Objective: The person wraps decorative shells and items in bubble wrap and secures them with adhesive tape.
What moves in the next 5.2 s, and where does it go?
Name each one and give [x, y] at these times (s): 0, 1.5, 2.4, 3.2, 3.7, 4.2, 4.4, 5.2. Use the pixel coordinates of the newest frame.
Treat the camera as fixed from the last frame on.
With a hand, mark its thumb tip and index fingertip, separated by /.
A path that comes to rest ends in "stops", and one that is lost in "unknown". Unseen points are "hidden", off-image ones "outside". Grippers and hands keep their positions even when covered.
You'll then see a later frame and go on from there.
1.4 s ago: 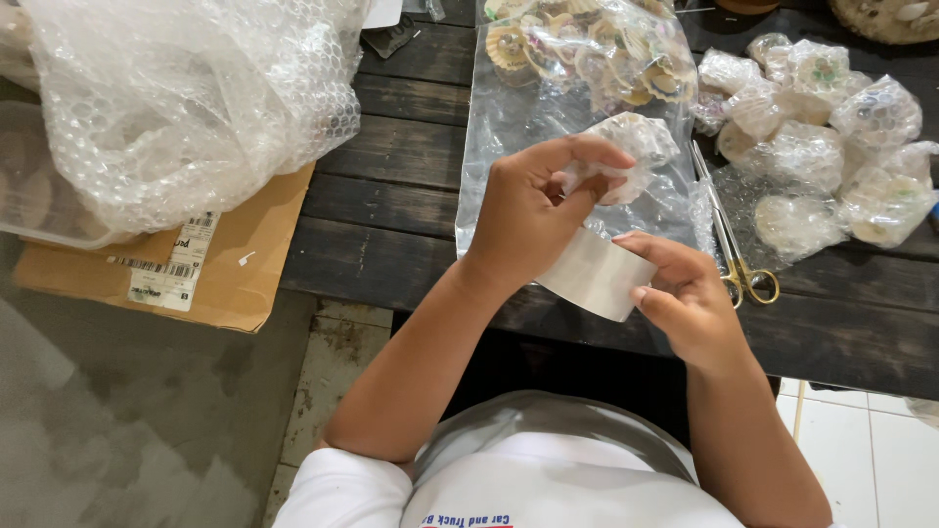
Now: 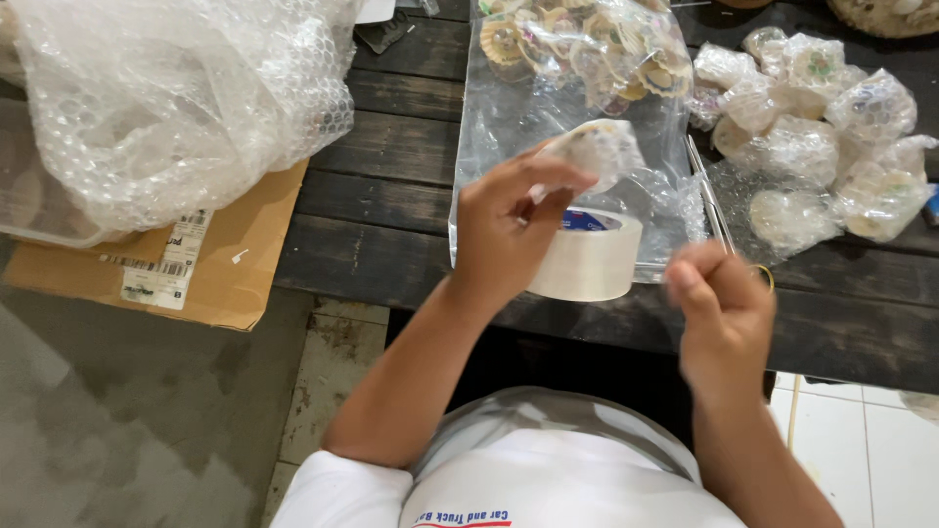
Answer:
roll of clear packing tape: [584, 254] [582, 269] stops
bubble-wrapped shell: [594, 155] [644, 164] [644, 163] [643, 164] [645, 167] stops
left hand: [570, 186]/[586, 188] [623, 182]/[649, 182] [621, 182]/[646, 182] [619, 182]/[644, 182] [625, 185]/[648, 186] stops
right hand: [680, 267]/[677, 293] [633, 257]/[601, 259] [633, 263]/[600, 268] [637, 266]/[601, 268] [635, 274]/[601, 265] [619, 282]/[601, 260] [623, 288]/[597, 257] [620, 294]/[600, 255]

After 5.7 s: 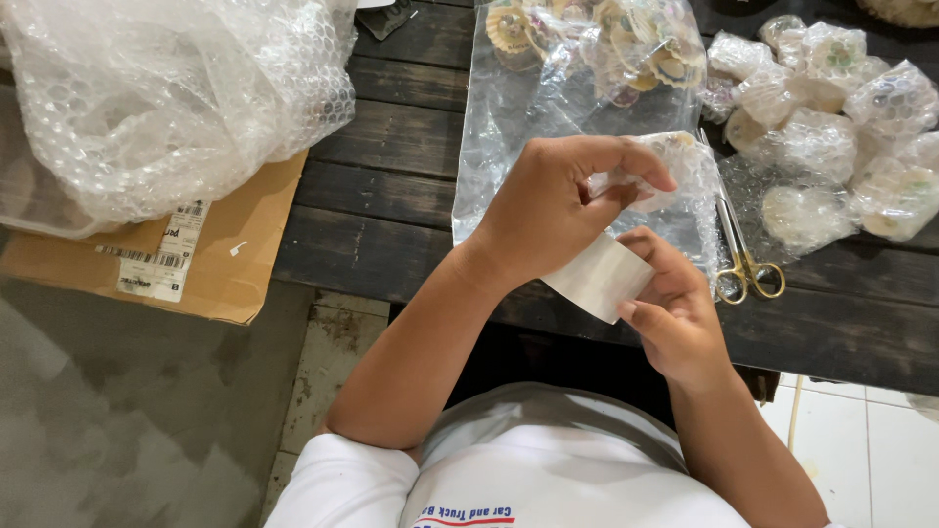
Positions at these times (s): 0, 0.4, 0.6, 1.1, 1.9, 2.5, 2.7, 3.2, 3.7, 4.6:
right hand: [624, 303]/[607, 252] [614, 300]/[606, 263] [623, 311]/[611, 265] [612, 315]/[610, 265] [607, 308]/[610, 258] [616, 305]/[610, 263] [628, 301]/[610, 260] [621, 291]/[602, 261] [634, 287]/[611, 275] [640, 279]/[612, 279]

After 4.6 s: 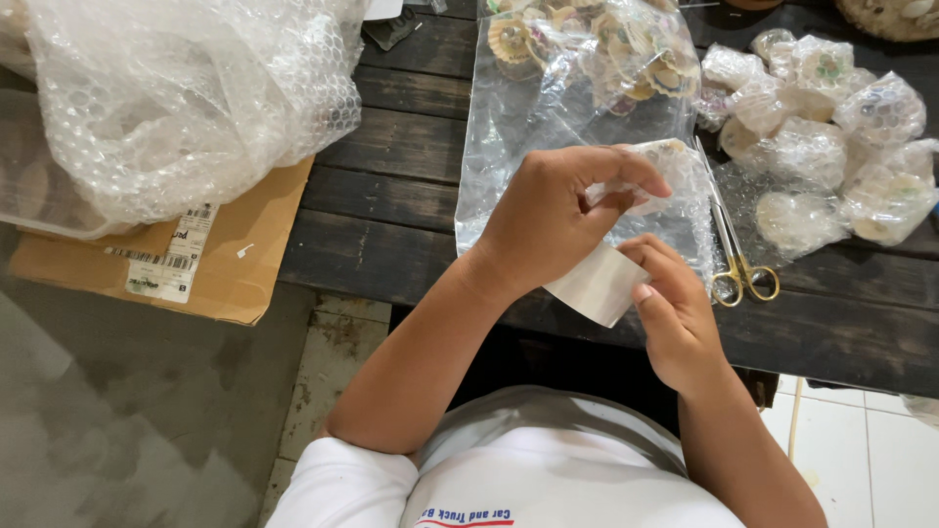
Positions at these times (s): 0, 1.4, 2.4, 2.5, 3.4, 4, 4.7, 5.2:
roll of clear packing tape: [593, 280] [594, 274] [595, 254] [596, 256] [600, 262] [601, 264] [609, 266] [582, 252]
bubble-wrapped shell: [660, 173] [656, 168] [596, 135] [597, 136] [606, 143] [611, 147] [623, 149] [617, 143]
left hand: [634, 192]/[664, 191] [631, 189]/[660, 187] [572, 166]/[604, 153] [574, 169]/[606, 155] [578, 175]/[614, 165] [574, 184]/[617, 173] [585, 187]/[629, 176] [597, 167]/[619, 156]
right hand: [637, 279]/[610, 280] [607, 317]/[607, 267] [641, 285]/[642, 281] [643, 287]/[645, 283] [645, 285]/[645, 289] [653, 279]/[650, 286] [659, 267]/[651, 276] [644, 265]/[625, 252]

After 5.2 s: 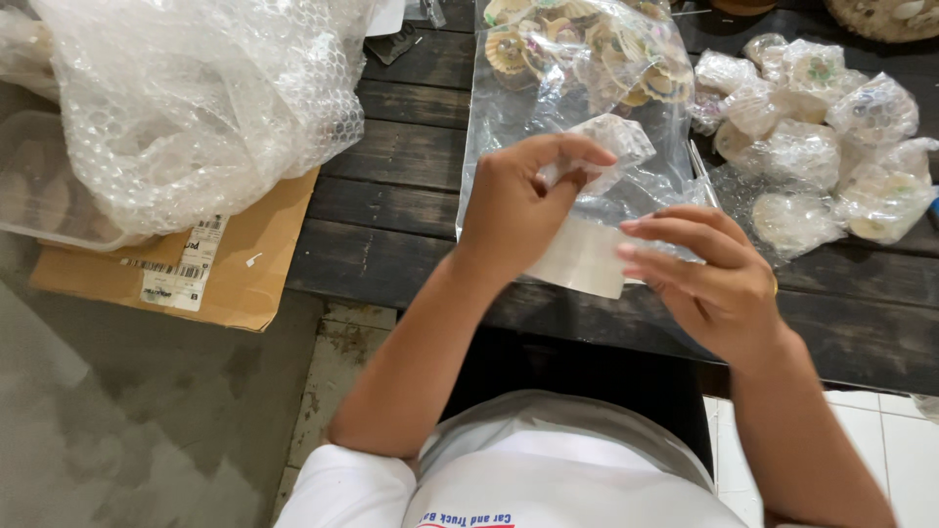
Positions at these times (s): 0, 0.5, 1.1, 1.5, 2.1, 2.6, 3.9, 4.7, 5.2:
roll of clear packing tape: [578, 255] [581, 259] [582, 259] [581, 253] [577, 248] [591, 250] [581, 241] stops
bubble-wrapped shell: [609, 150] [656, 166] [658, 172] [653, 158] [637, 146] [624, 134] [580, 154] [575, 163] [569, 157]
left hand: [591, 173]/[611, 162] [641, 178]/[660, 179] [638, 180]/[665, 182] [637, 170]/[659, 168] [607, 154]/[635, 149] [602, 151]/[626, 146] [564, 174]/[569, 191] [567, 178]/[562, 204] [556, 177]/[552, 197]
right hand: [639, 267]/[619, 254] [640, 274]/[625, 265] [658, 303]/[647, 295] [647, 295]/[637, 281] [649, 317]/[645, 307] [685, 255]/[679, 263] [607, 159]/[617, 163] [593, 159]/[601, 145] [591, 148]/[594, 126]

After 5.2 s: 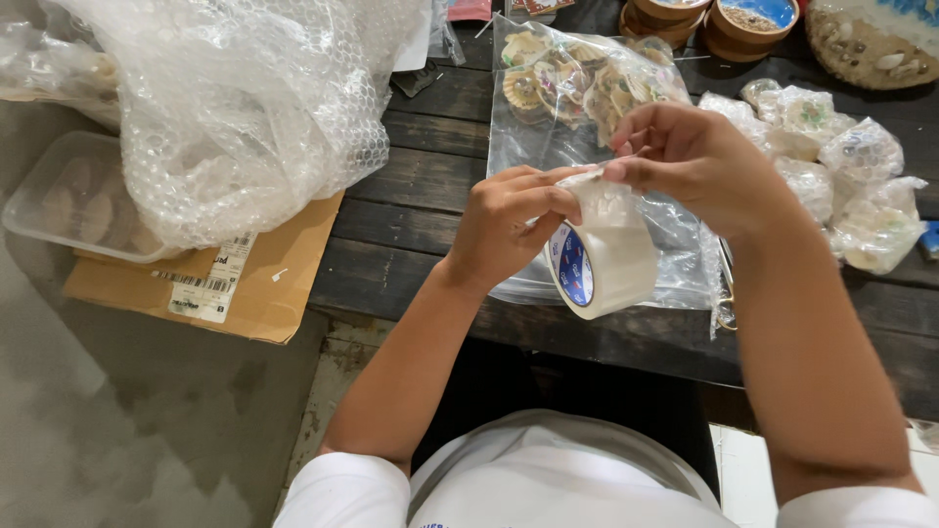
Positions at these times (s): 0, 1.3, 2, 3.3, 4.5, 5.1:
roll of clear packing tape: [602, 261] [604, 265] [605, 266] [612, 266] [602, 240] [604, 249]
bubble-wrapped shell: [590, 185] [590, 194] [587, 197] [589, 194] [562, 165] [561, 166]
left hand: [577, 202]/[574, 221] [582, 205]/[580, 227] [584, 211]/[578, 226] [574, 209]/[577, 228] [544, 189]/[558, 145] [549, 187]/[559, 154]
right hand: [610, 177]/[612, 157] [613, 165]/[624, 168] [602, 175]/[610, 172] [620, 188]/[611, 170] [599, 225]/[595, 159] [589, 204]/[569, 171]

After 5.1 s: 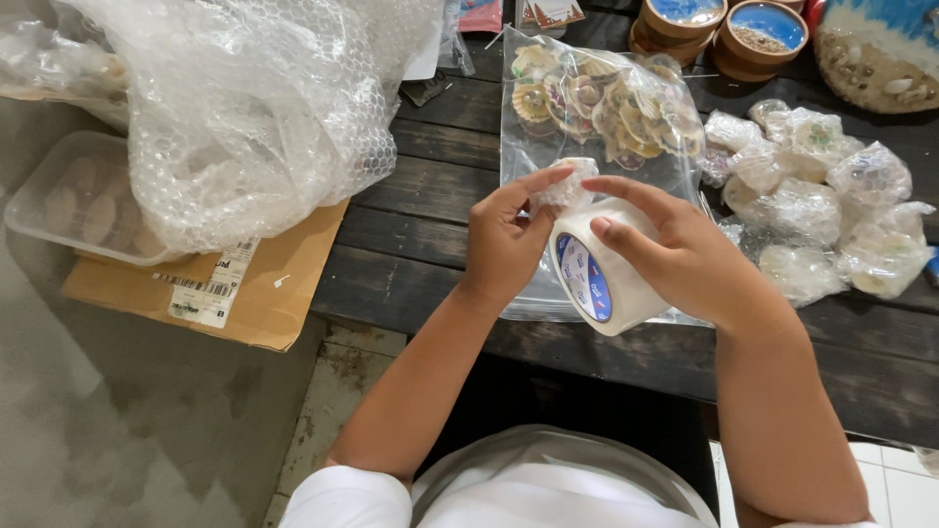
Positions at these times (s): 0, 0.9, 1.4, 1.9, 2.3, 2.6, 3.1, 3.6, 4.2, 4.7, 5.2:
roll of clear packing tape: [610, 268] [613, 275] [602, 270] [598, 280] [601, 272] [597, 289] [595, 286] [594, 286] [590, 274] [582, 266] [593, 272]
bubble-wrapped shell: [568, 183] [572, 187] [568, 186] [584, 196] [577, 182] [607, 209] [611, 211] [614, 222] [619, 218] [645, 213] [666, 204]
left hand: [555, 204]/[567, 171] [558, 225]/[573, 168] [547, 211]/[568, 173] [553, 218]/[581, 182] [549, 207]/[571, 167] [579, 222]/[622, 204] [581, 216]/[562, 202] [580, 227]/[569, 224] [619, 286]/[587, 255] [614, 262]/[579, 291] [619, 259]/[578, 299]
right hand: [597, 224]/[576, 189] [605, 241]/[584, 187] [595, 254]/[584, 193] [602, 235]/[604, 225] [610, 241]/[619, 180] [594, 244]/[597, 159] [591, 243]/[586, 193] [595, 249]/[564, 201] [598, 241]/[570, 200] [625, 238]/[600, 201] [643, 235]/[614, 205]

